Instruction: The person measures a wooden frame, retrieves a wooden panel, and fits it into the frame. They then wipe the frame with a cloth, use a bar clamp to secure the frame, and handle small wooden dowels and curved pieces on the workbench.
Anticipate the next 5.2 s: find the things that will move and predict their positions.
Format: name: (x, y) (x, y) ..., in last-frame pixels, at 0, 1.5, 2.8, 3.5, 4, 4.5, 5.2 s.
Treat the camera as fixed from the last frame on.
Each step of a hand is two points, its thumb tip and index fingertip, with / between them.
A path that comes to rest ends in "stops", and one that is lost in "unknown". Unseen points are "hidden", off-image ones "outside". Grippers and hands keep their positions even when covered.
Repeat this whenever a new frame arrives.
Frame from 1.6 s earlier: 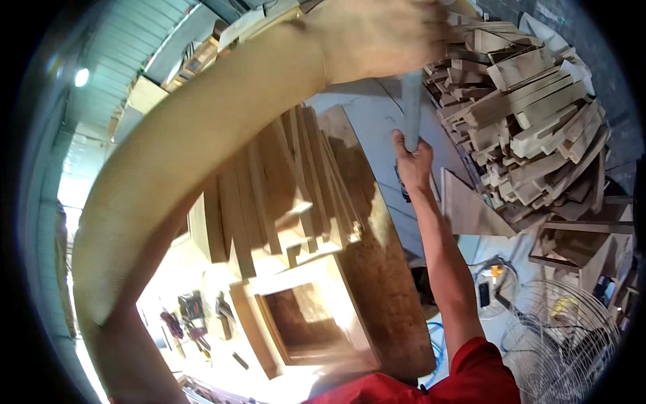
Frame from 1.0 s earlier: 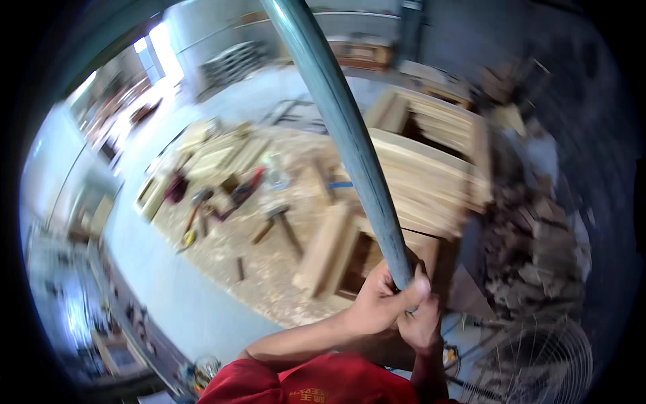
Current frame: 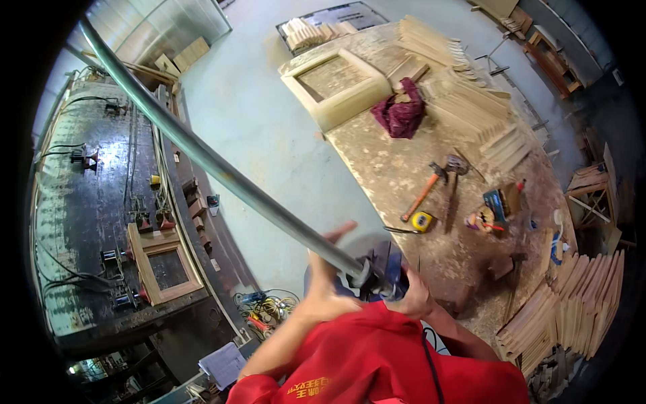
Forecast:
long pipe clamp with blue jaw: (227, 177) (359, 28) (361, 89) (349, 87) (363, 81) (362, 87) (356, 89)
left hand: (365, 292)/(331, 225) (321, 40)/(329, 43) (375, 75)/(378, 78) (289, 124)/(295, 132) (378, 69)/(398, 65) (379, 74)/(395, 76) (391, 77)/(398, 76)
right hand: (382, 299)/(391, 272) (292, 70)/(306, 78) (275, 130)/(285, 138) (279, 120)/(300, 135) (280, 130)/(295, 134) (289, 124)/(308, 143) (288, 120)/(294, 140)

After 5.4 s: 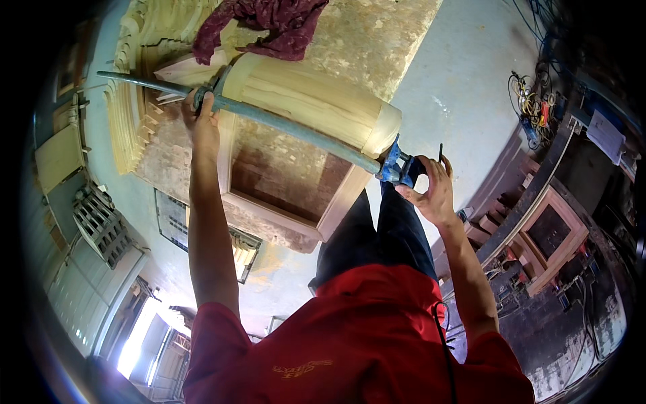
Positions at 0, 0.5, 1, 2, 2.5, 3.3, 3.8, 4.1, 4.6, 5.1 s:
left hand: (207, 93)/(197, 89) (207, 95)/(195, 90) (207, 95)/(195, 91) (218, 87)/(215, 85) (213, 85)/(209, 86) (208, 87)/(205, 86) (208, 89)/(207, 87) (207, 91)/(205, 88) (216, 90)/(213, 88) (227, 84)/(224, 85)
right hand: (399, 187)/(419, 158) (441, 167)/(427, 184) (425, 191)/(431, 173) (468, 165)/(445, 170) (446, 147)/(446, 162) (421, 182)/(428, 176) (420, 178)/(429, 180) (424, 178)/(426, 173) (437, 163)/(429, 176) (453, 164)/(448, 175)

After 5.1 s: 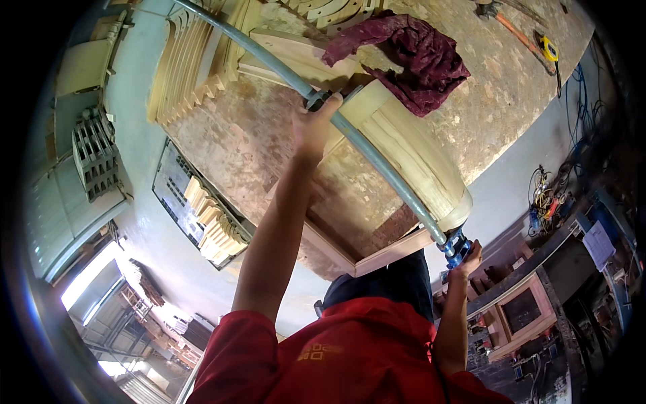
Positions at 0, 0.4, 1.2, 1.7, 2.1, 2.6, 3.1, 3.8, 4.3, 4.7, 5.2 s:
long pipe clamp with blue jaw: (358, 141) (356, 140) (364, 160) (364, 160) (363, 156) (364, 157) (362, 176) (428, 356) outside outside outside
wooden frame with curved panel: (368, 182) (382, 182) (375, 185) (375, 186) (374, 186) (376, 185) (379, 192) (470, 313) (506, 343) (504, 346) (508, 351)
left hand: (339, 96)/(331, 93) (337, 96)/(325, 90) (308, 86)/(307, 84) (312, 88)/(308, 85) (315, 87)/(312, 83) (309, 88)/(313, 86) (299, 87)/(302, 89) (254, 324)/(290, 284) (422, 390)/(424, 367) outside/(421, 393) outside/(454, 390)
right hand: (478, 241)/(472, 250) (477, 242)/(469, 248) (464, 239)/(457, 247) (464, 239)/(456, 244) (465, 238)/(458, 243) (468, 243)/(458, 245) (467, 251)/(453, 264) (493, 338)/(490, 340) (524, 358)/(522, 352) (513, 368)/(518, 359) (517, 362)/(519, 355)

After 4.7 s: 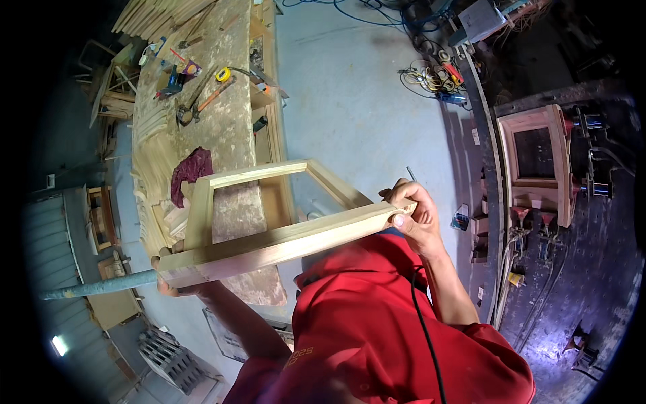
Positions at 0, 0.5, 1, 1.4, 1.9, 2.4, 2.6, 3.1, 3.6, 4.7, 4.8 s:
long pipe clamp with blue jaw: (141, 279) (148, 276) (245, 245) (253, 239) (261, 241) (263, 211) (280, 165) (312, 57) outside (466, 7) (465, 6)
wooden frame with curved panel: (278, 222) (281, 220) (327, 200) (337, 194) (343, 197) (351, 181) (364, 158) (371, 74) (358, 10) (405, 27) (405, 27)
left hand: (168, 278)/(160, 261) (173, 270)/(172, 257) (190, 254)/(195, 243) (196, 251)/(201, 242) (196, 251)/(205, 245) (191, 193)/(204, 189) (197, 88)/(213, 111) outside outside (451, 5)/(445, 7) (452, 5)/(445, 7)
right hand: (393, 218)/(397, 203) (401, 206)/(399, 198) (418, 184)/(415, 182) (425, 184)/(424, 185) (427, 185)/(426, 189) (437, 158)/(436, 167) (461, 135)/(454, 145) (464, 93)/(459, 98) outside outside outside

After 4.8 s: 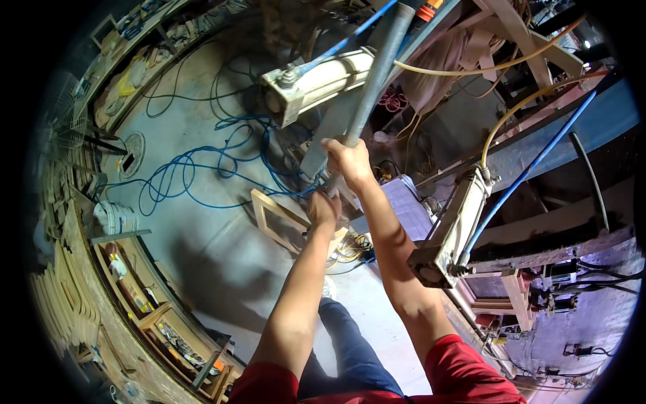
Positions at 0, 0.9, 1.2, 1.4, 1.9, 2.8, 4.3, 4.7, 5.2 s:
long pipe clamp with blue jaw: (351, 137) (356, 166) (350, 164) (350, 164) hidden hidden hidden hidden hidden
wooden frame with curved panel: (286, 222) (311, 221) (311, 221) (311, 221) (311, 221) hidden hidden hidden hidden
left hand: (338, 188)/(328, 192) (306, 344)/(300, 341) (300, 390)/(303, 386) outside unknown
right hand: (326, 142)/(333, 151) (349, 129)/(351, 135) (361, 222)/(363, 222) (348, 322)/(349, 320) (217, 402)/(212, 399) outside outside outside outside

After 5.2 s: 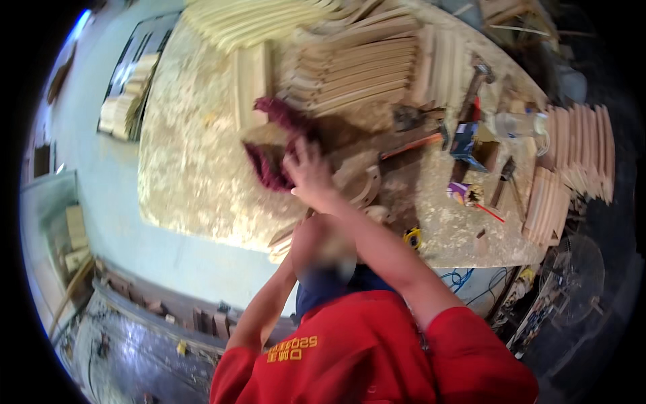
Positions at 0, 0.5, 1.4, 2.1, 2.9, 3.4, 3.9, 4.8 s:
maroon cloth: (283, 146) (426, 42) (440, 56) (440, 56) (440, 56) (440, 56) hidden hidden
orange-handled hammer: (416, 143) (416, 143) (416, 143) (423, 139) (419, 111) stops
purple glue cup with red brush: (464, 193) (464, 193) (459, 195) (490, 195) stops
small open blue cardboard box: (473, 146) (473, 146) (473, 146) (473, 146) (440, 158) stops
curved wooden piece with holes: (348, 197) (320, 202) (385, 211) stops
small wooden dowels: hidden hidden hidden hidden hidden hidden (434, 146) (422, 229)
left hand: (324, 235)/(329, 217) (313, 214)/(313, 204) (382, 226)/(386, 205) (411, 149)/(408, 138) (393, 137)/(388, 132) (381, 229)/(382, 213) (419, 208)/(424, 216) (418, 228)/(422, 222)
right hand: (295, 180)/(292, 156) (433, 76)/(451, 60) (433, 205)/(450, 191) (459, 212)/(469, 204) (439, 167)/(438, 165) (435, 157)/(437, 156) (435, 147)/(433, 143) (422, 240)/(424, 232)

